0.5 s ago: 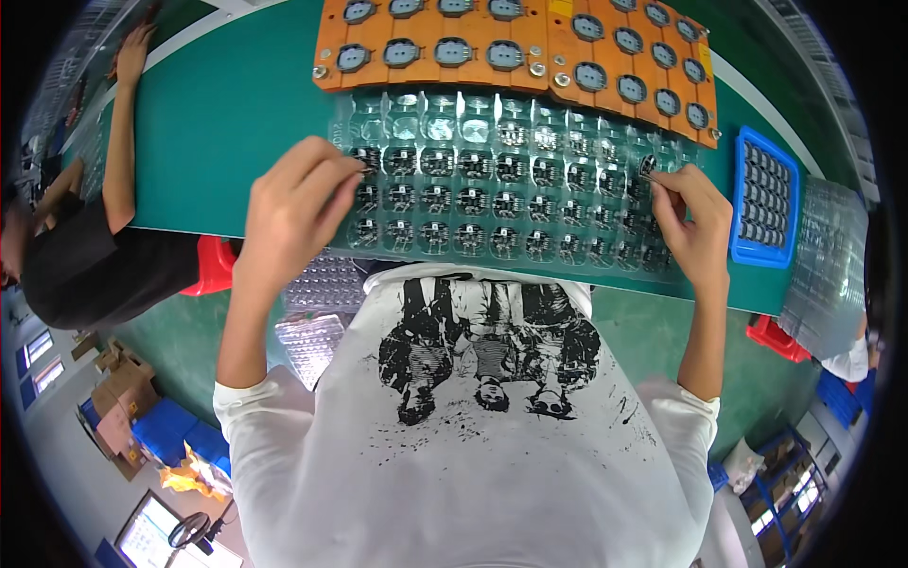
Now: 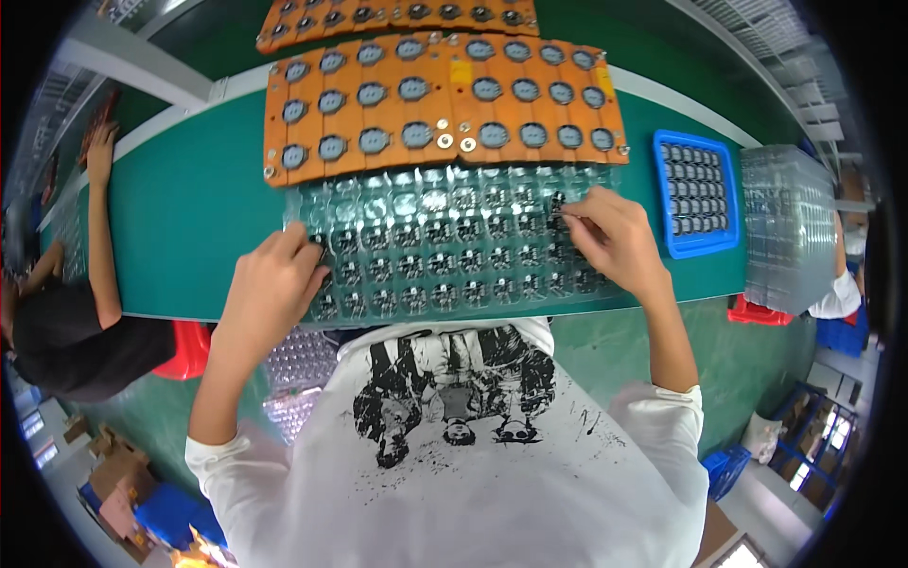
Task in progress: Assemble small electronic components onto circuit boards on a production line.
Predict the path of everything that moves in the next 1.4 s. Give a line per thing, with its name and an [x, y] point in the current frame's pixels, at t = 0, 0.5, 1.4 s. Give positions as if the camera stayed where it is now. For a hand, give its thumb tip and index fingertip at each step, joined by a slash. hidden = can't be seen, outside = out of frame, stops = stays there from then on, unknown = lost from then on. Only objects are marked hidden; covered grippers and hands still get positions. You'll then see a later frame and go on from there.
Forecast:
small black and silver component: [319, 244] [248, 112] [231, 163]
small black and silver component: [558, 204] [574, 54] [544, 57]
blue plastic tray of round parts: [697, 193] [697, 193] [674, 189]
left hand: [314, 267]/[307, 264] [241, 138]/[237, 135] [220, 170]/[224, 168]
right hand: [576, 217]/[574, 210] [594, 49]/[594, 46] [721, 195]/[715, 197]

